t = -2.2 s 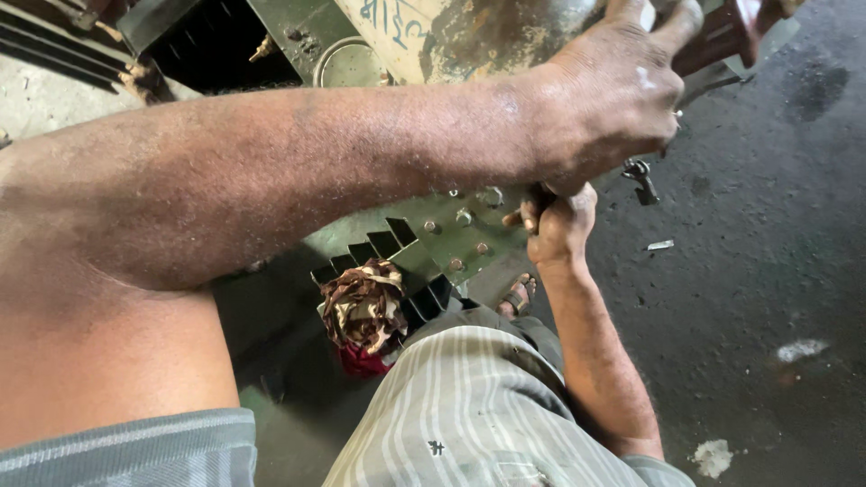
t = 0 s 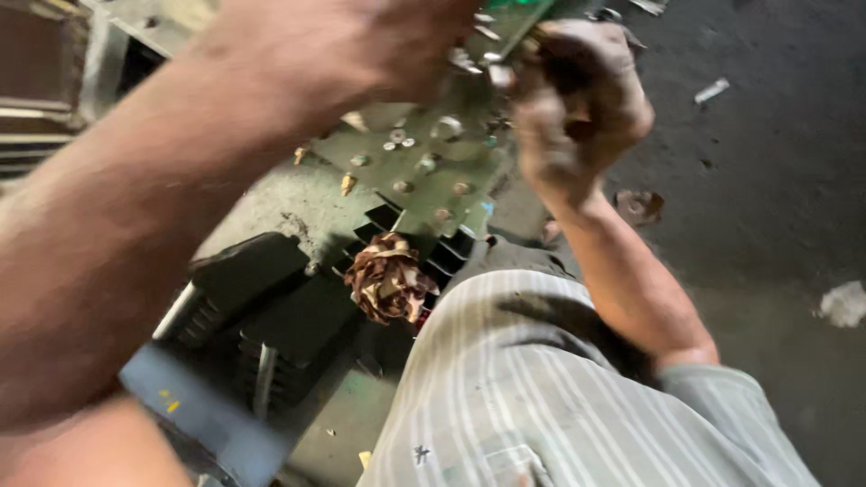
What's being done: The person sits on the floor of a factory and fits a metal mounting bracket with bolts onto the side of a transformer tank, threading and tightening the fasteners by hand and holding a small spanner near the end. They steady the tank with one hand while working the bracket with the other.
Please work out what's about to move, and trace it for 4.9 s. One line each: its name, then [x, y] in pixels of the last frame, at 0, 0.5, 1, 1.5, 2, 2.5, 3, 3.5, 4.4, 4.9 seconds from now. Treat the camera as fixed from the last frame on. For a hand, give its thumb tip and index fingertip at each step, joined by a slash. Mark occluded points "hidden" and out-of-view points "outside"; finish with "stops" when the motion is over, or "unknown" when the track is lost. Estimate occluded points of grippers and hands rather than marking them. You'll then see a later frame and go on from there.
flat silver washer: hidden hidden hidden hidden [574, 213] [531, 128] [491, 49] [475, 51] hidden hidden
right hand: [527, 77]/[537, 51] [409, 111]/[411, 106] [466, 41]/[467, 33] [438, 77]/[438, 73] [584, 219]/[591, 199] [535, 114]/[534, 99] [509, 49]/[508, 25] [488, 58]/[495, 35] [593, 94]/[596, 58] [596, 190]/[574, 163]

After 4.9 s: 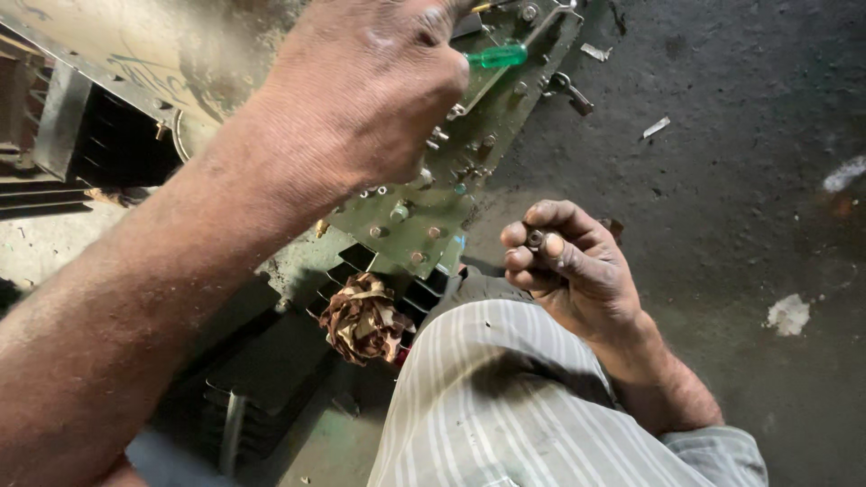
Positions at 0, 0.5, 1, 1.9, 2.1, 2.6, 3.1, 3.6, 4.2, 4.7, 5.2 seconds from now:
small dark hex nut: [536, 241] [510, 207] [496, 209] [461, 130] [454, 127] [465, 124] [465, 116] hidden hidden hidden hidden
left hand: [405, 107]/[419, 91] [399, 116]/[419, 100] [391, 114]/[413, 104] [415, 130]/[422, 101] [417, 132]/[426, 108] [427, 144]/[433, 101] [415, 125]/[424, 100] [416, 135]/[459, 112] [416, 129]/[430, 86] [413, 128]/[430, 90] [417, 138]/[430, 96]
right hand: [559, 240]/[537, 215] [526, 221]/[510, 193] [494, 224]/[497, 196] [467, 140]/[479, 114] [456, 136]/[472, 111] [463, 129]/[475, 106] [458, 118]/[473, 103] [474, 96]/[469, 133] [460, 124]/[470, 102] [458, 120]/[469, 101] [465, 114]/[465, 104]

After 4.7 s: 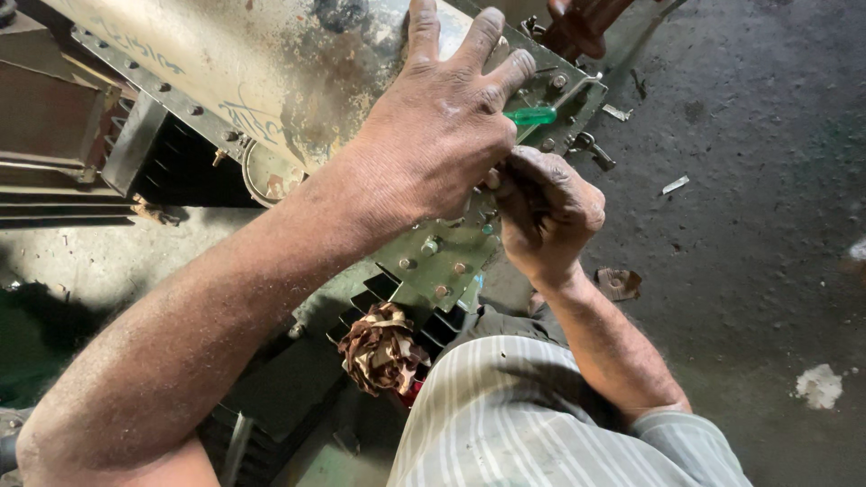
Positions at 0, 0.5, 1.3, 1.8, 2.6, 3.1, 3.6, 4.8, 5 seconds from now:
left hand: [454, 174]/[473, 143] [457, 182]/[472, 148] [458, 171]/[482, 142] [465, 172]/[492, 137] [452, 170]/[478, 140] [438, 169]/[456, 144] [443, 173]/[456, 145] [446, 175]/[465, 150] [438, 173]/[463, 139]
right hand: [495, 169]/[507, 154] [502, 165]/[503, 156] [525, 148]/[498, 165] [510, 170]/[502, 168] [485, 201]/[487, 194] [497, 144]/[480, 161] [503, 159]/[485, 160] [487, 140]/[458, 138] [482, 163]/[479, 151]

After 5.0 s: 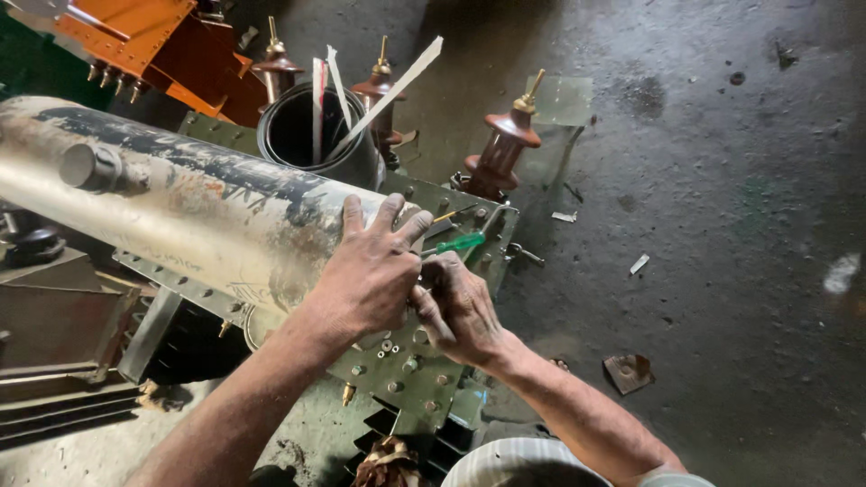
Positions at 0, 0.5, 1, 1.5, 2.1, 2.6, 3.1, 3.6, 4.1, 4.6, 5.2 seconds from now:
left hand: [395, 299]/[410, 270] [405, 299]/[412, 271] [408, 300]/[419, 265] [414, 300]/[425, 261] [405, 301]/[417, 264] [404, 308]/[410, 270] [403, 308]/[409, 274] [425, 285]/[425, 271] [458, 256]/[456, 235] [467, 247]/[471, 224] [486, 231]/[494, 202]
right hand: [424, 284]/[423, 276] [429, 268]/[424, 275] [436, 267]/[431, 279] [430, 272]/[430, 275] [431, 268]/[427, 279] [429, 275]/[425, 277] [426, 275]/[416, 279] [430, 282]/[428, 275] [435, 275]/[443, 267] [455, 256]/[448, 270] [477, 246]/[468, 250]

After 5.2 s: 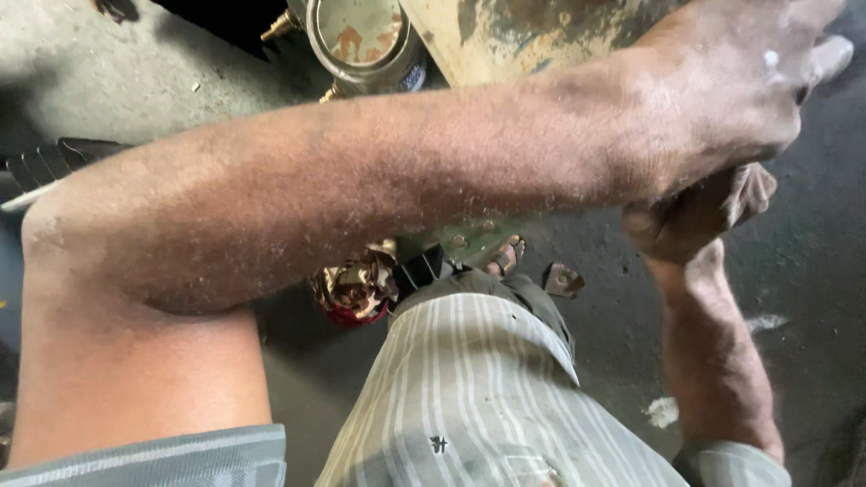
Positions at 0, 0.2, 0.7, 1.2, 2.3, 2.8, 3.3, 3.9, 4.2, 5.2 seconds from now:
left hand: [709, 118]/[770, 89] [707, 121]/[772, 90] [658, 119]/[732, 85] [573, 194]/[628, 150] [405, 231]/[395, 215] [433, 225]/[424, 206] [432, 229]/[422, 208] [428, 223]/[421, 203] [423, 207]/[420, 187] [435, 146]/[432, 143]
right hand: [725, 141]/[678, 127] [720, 138]/[673, 128] [675, 154]/[640, 152] [522, 213]/[528, 206] [479, 117]/[478, 99] [621, 154]/[634, 143] [627, 147]/[626, 118] [588, 144]/[624, 128] [588, 146]/[617, 132] [470, 136]/[464, 115]

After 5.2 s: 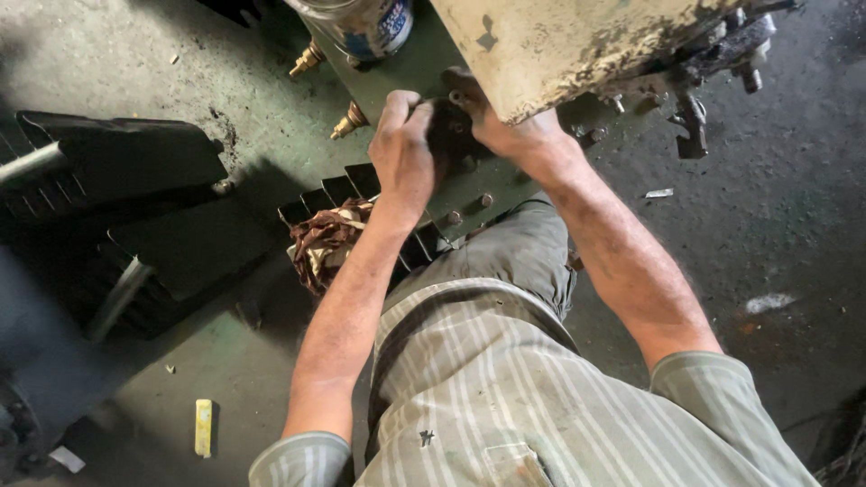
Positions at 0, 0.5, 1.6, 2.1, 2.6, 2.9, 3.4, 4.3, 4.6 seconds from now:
thin metal washer: hidden hidden [594, 174] [616, 121] [632, 131] [642, 137] [657, 147] [627, 120] [615, 109]
small steel hex nut: hidden [426, 119] hidden [535, 201] [530, 201] [527, 201] [522, 200] [505, 207] hidden
left hand: [427, 109]/[424, 106] [416, 121]/[412, 105] [539, 210]/[528, 170] [529, 205]/[518, 171] [571, 217]/[582, 188] [478, 192]/[489, 169] [490, 200]/[504, 195] [494, 216]/[506, 214] [498, 221]/[510, 218]
right hand: [467, 98]/[459, 74] [495, 152]/[504, 137] [614, 182]/[603, 166] [648, 129]/[624, 123] [590, 199]/[594, 175] [620, 236]/[625, 198] [672, 173]/[709, 122] [650, 133]/[680, 113] [613, 124]/[653, 111]

